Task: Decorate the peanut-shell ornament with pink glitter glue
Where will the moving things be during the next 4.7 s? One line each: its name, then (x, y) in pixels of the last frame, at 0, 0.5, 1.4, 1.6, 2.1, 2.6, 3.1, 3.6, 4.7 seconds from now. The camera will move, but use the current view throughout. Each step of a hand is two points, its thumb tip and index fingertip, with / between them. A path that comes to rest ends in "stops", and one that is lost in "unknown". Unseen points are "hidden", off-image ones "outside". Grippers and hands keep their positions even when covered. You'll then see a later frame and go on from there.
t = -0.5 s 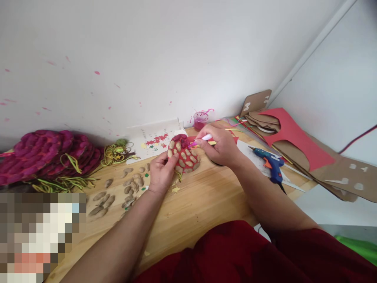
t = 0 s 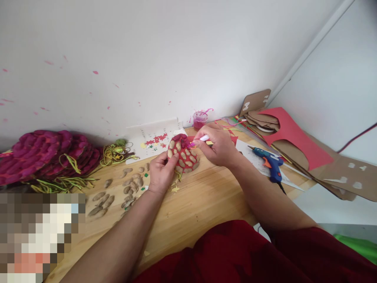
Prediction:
pink and white glue brush pen: (199, 141) (200, 140) (204, 136) (202, 139) (203, 138) (206, 136) stops
right hand: (196, 141)/(198, 142) (196, 140)/(199, 141) (201, 133)/(205, 136) (200, 135)/(204, 138) (199, 136)/(203, 138) (203, 133)/(207, 136) (206, 130)/(209, 134) (203, 133)/(206, 136) (205, 133)/(207, 136)

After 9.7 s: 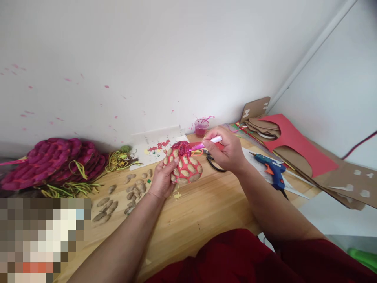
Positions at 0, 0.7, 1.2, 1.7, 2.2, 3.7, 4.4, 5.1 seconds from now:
red peanut-shell ornament: (183, 164) (180, 159) (181, 160) (177, 155) (179, 154) (184, 156) stops
pink and white glue brush pen: (205, 144) (221, 124) (206, 119) (207, 117) (205, 130) (195, 148) (195, 148) (197, 146)
left hand: (181, 158)/(178, 153) (177, 156)/(176, 156) (175, 153)/(177, 155) (183, 157)/(178, 161) (186, 161)/(180, 167) (190, 165)/(192, 163) stops
right hand: (205, 141)/(207, 143) (223, 119)/(223, 123) (202, 117)/(204, 119) (203, 116)/(205, 119) (205, 122)/(206, 127) (193, 147)/(192, 148) (194, 148)/(192, 149) (195, 145)/(194, 147)

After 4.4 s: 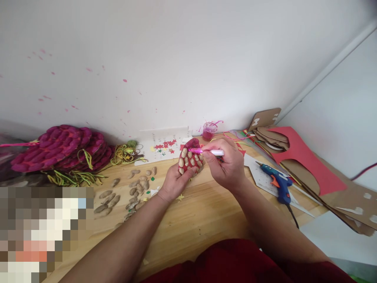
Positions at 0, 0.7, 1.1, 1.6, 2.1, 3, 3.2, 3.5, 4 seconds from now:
left hand: (196, 168)/(198, 164) (196, 168)/(198, 164) (196, 168)/(199, 164) (197, 168)/(198, 165) (197, 168)/(197, 166) (194, 167)/(184, 176) stops

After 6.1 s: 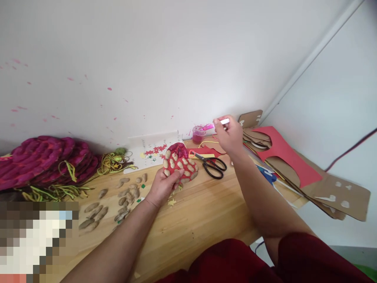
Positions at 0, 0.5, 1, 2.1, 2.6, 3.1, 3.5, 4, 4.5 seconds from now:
red peanut-shell ornament: (180, 163) (180, 163) (180, 163) (182, 169) stops
pink and white glue brush pen: (215, 125) (202, 128) (207, 125) (196, 148) (196, 151) (198, 148) (196, 150) (198, 149) (196, 151)
left hand: (185, 170)/(178, 177) (187, 170)/(179, 177) (186, 170)/(177, 178) (183, 172)/(178, 176) (184, 174)/(183, 171) (184, 174)/(180, 175) stops
right hand: (214, 121)/(215, 125) (198, 127)/(201, 129) (205, 122)/(206, 125) (196, 144)/(197, 146) (195, 147)/(196, 149) (196, 145)/(198, 147) (196, 146)/(197, 148) (197, 145)/(199, 147) (194, 150)/(196, 151)

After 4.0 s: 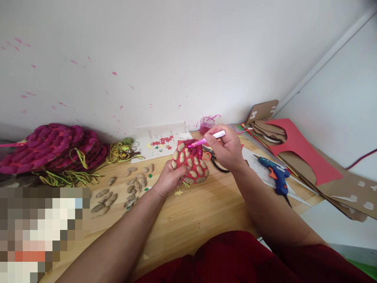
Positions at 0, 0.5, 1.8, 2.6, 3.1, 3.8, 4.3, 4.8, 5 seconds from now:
pink and white glue brush pen: (207, 139) (205, 142) (203, 145) (205, 143) (204, 143) (204, 145) stops
right hand: (207, 135)/(208, 137) (203, 140)/(205, 142) (200, 144)/(201, 146) (203, 142)/(204, 144) (203, 141)/(205, 144) (199, 145)/(201, 148) stops

